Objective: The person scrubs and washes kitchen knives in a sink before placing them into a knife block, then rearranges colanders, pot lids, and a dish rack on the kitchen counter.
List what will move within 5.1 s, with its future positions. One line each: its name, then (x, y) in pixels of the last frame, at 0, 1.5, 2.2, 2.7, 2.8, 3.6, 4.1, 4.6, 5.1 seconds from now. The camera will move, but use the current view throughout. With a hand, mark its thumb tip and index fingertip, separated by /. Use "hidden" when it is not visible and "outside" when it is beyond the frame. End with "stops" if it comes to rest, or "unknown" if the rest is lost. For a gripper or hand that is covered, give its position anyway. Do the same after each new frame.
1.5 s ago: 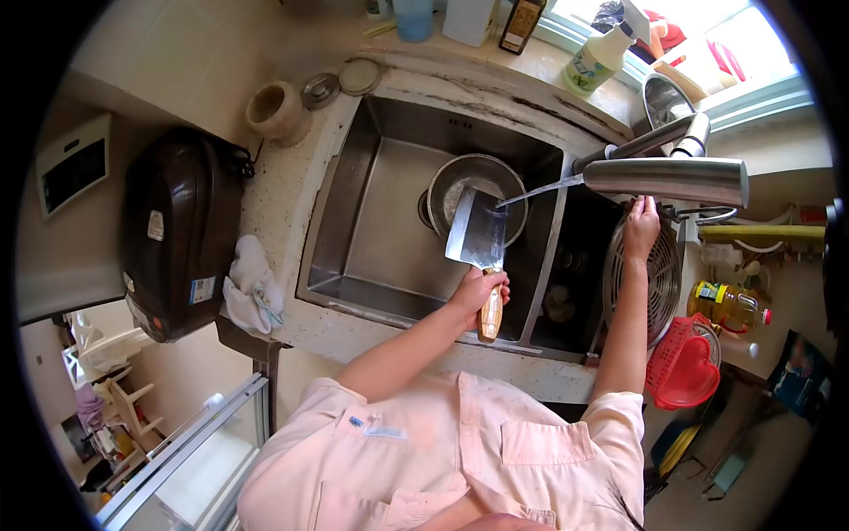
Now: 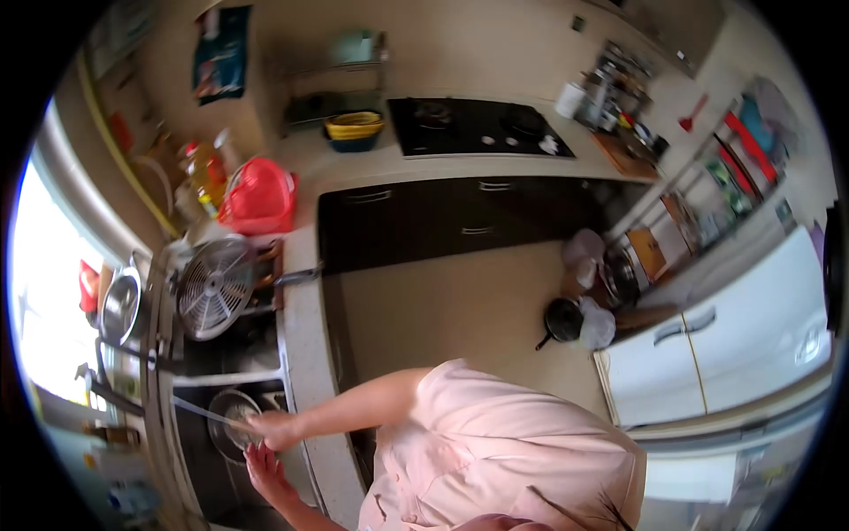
cleaver with wooden handle: (243, 431) (161, 462) (186, 465) (236, 420) (250, 407) (436, 256) (563, 215) (620, 194) (657, 147)
left hand: (246, 452)/(252, 444) outside outside (282, 465)/(274, 456) (294, 426)/(290, 413) (466, 292)/(464, 283) (493, 208)/(494, 200) (609, 192)/(613, 187) (636, 150)/(634, 150)
right hand: (266, 440)/(253, 427) (222, 453)/(228, 444) (232, 447)/(237, 440) (278, 380)/(280, 375) (290, 363)/(293, 360) (484, 284)/(490, 286) (583, 250)/(586, 251) (643, 218)/(645, 220) (675, 145)/(677, 145)

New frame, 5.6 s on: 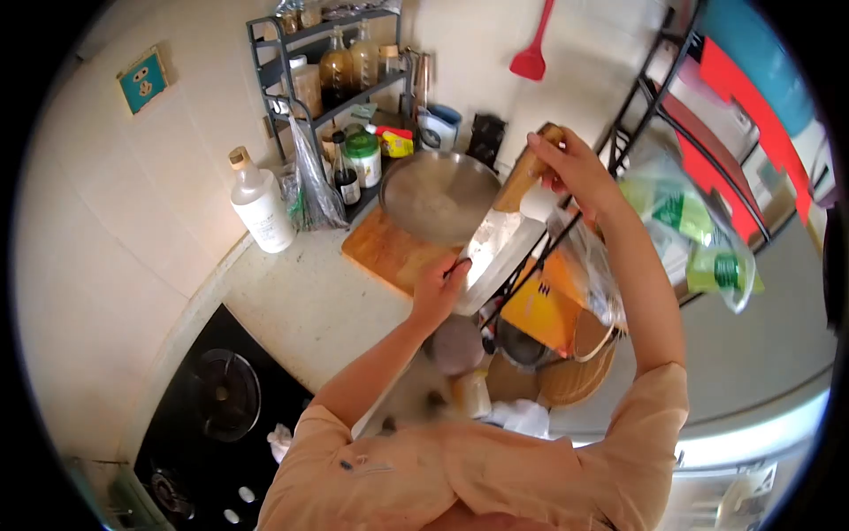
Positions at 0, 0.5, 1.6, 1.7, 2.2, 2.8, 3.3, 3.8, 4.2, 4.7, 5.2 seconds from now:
cleaver with wooden handle: (507, 219) (491, 139) (485, 69) (485, 70) (488, 74) (486, 77) (485, 83) (489, 92) stops
left hand: (469, 270)/(462, 273) (474, 188)/(470, 185) (364, 266)/(359, 253) (366, 263)/(361, 251) (368, 256)/(363, 246) stops
right hand: (529, 137)/(536, 148) (498, 65)/(508, 77) (480, 26)/(501, 28) (480, 28)/(501, 30) (480, 32)/(501, 33) (476, 33)/(496, 32) (476, 41)/(497, 41) (477, 51)/(495, 51) stops

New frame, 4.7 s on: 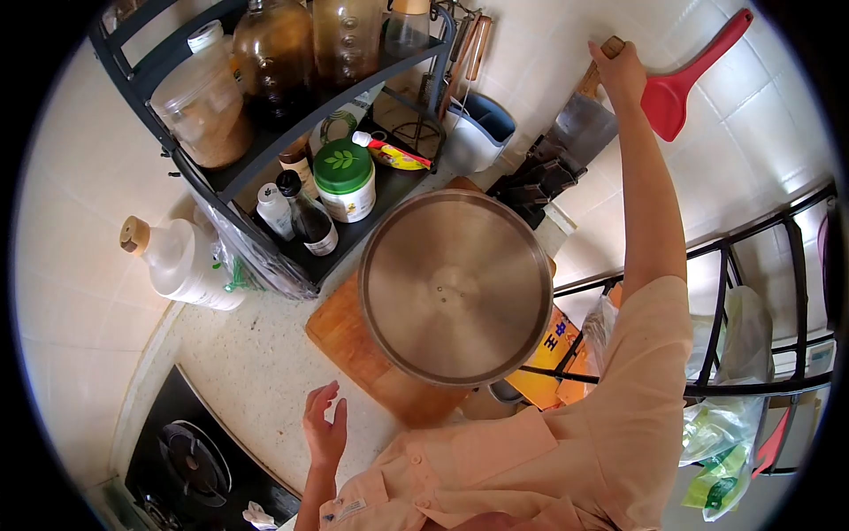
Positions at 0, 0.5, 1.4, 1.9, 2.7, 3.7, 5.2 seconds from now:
cleaver with wooden handle: (584, 119) (583, 120) (587, 123) (603, 94) (645, 110) (353, 482) outside
left hand: (341, 401)/(336, 385) (341, 403)/(336, 385) (346, 406)/(342, 389) (347, 411)/(343, 394) (351, 432)/(348, 416) (292, 474)/(290, 474) outside
right hand: (589, 44)/(618, 53) (588, 44)/(618, 53) (600, 49)/(627, 62) (641, 3)/(665, 20) (704, 24)/(721, 46) outside/(405, 515) outside

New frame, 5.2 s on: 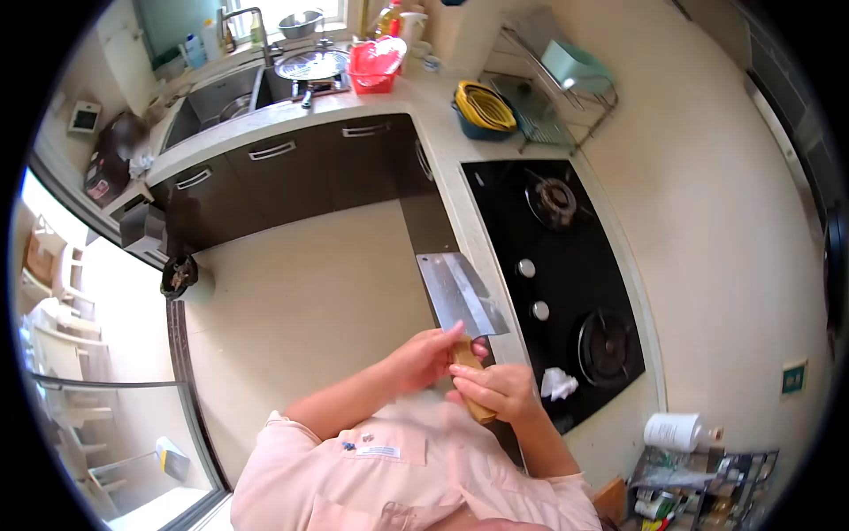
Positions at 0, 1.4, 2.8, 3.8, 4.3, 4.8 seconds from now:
cleaver with wooden handle: (460, 312) (411, 100) (414, 80) (422, 75) (417, 35) (417, 35)
left hand: (461, 326)/(482, 341) (405, 121)/(401, 130) (321, 90)/(318, 89) (390, 22)/(386, 18) (393, 16)/outside (387, 21)/(386, 6)
right hand: (456, 391)/(462, 380) (407, 139)/(417, 138) (412, 104)/(418, 100) (425, 102)/(433, 95) (403, 35)/(409, 34) (390, 24)/(393, 23)

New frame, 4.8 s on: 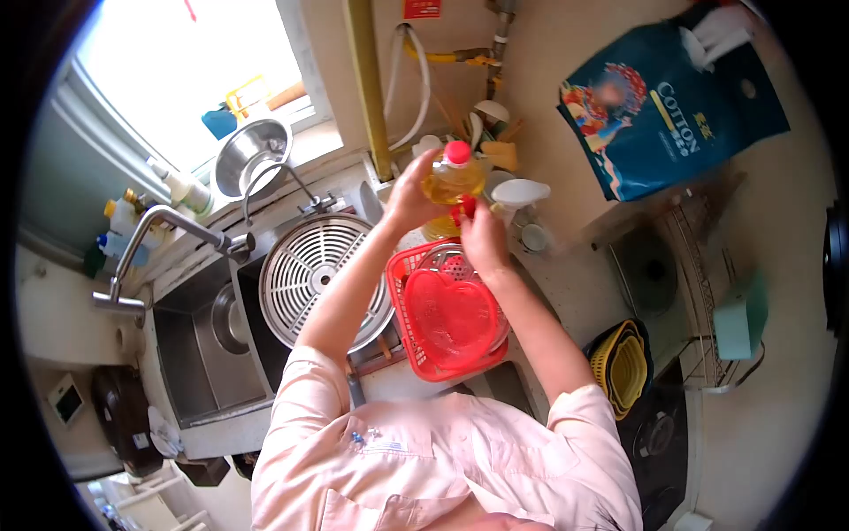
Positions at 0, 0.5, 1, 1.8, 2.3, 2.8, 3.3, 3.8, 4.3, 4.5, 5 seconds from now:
cleaver with wooden handle: (527, 279) (527, 279) (528, 306) (498, 272) (494, 264) (491, 256) stops
yellow oil bottle with red cap: (452, 189) (425, 188) stops
white spray bottle: (511, 206) (511, 206) (505, 210) (506, 183) (557, 254) (598, 287) (602, 265) (603, 245) stops
left hand: (454, 204)/(438, 150) (425, 196)/(408, 143) (519, 224)/(503, 195) (528, 194)/(516, 168) (581, 259)/(580, 239) (607, 301)/(595, 286) (548, 317)/(547, 285) (303, 360)/(302, 363) (331, 385)/(327, 391) (338, 378)/(333, 383) (410, 358)/(400, 349)
right hand: (461, 212)/(466, 204) (498, 247)/(503, 233) (545, 368)/(557, 351) (506, 325)/(515, 309) (526, 295)/(564, 262) (557, 295)/(575, 279) (583, 260)/(614, 252) (593, 252)/(611, 249) (548, 305)/(555, 292) (534, 344)/(540, 332) (507, 327)/(515, 308)

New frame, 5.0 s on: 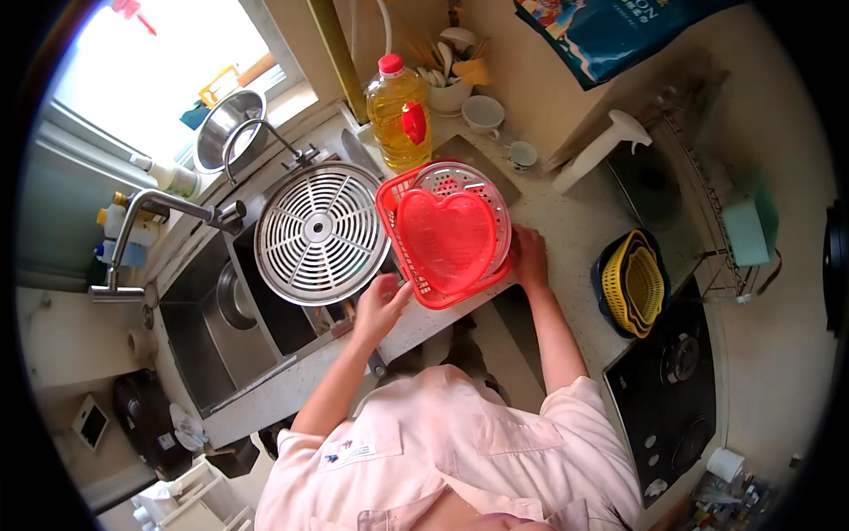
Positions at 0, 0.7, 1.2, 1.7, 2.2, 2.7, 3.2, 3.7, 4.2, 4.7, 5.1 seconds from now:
pointed steel chef's knife: (358, 153) (358, 153) (358, 153) (358, 153) (437, 226) (545, 200) (268, 313) (194, 373) (189, 348) (191, 335) (194, 327)
stack of red plastic baskets and colanders: (446, 234) (366, 253) (301, 297) (308, 319) (388, 290) (459, 220) (455, 215) stops
dark gray scrubbing cloth: hidden hidden hidden hidden hidden hidden (280, 341) (280, 341) (296, 341) (239, 300) (186, 331)
left hand: (410, 286)/(400, 280) (336, 303)/(339, 297) (286, 346)/(290, 336) (297, 368)/(300, 357) (358, 334)/(364, 327) (430, 259)/(426, 268) (305, 337)/(304, 327) (206, 386)/(208, 385) (193, 361)/(199, 363) (202, 352)/(205, 349) (204, 345)/(208, 341)
right hand: (510, 247)/(515, 225) (468, 257)/(479, 238) (421, 261)/(426, 246) (401, 220)/(405, 211) (471, 269)/(479, 254) (552, 279)/(567, 269) (320, 360)/(317, 339) (251, 376)/(249, 363) (295, 341)/(299, 335) (248, 309)/(242, 305) (194, 332)/(189, 323)

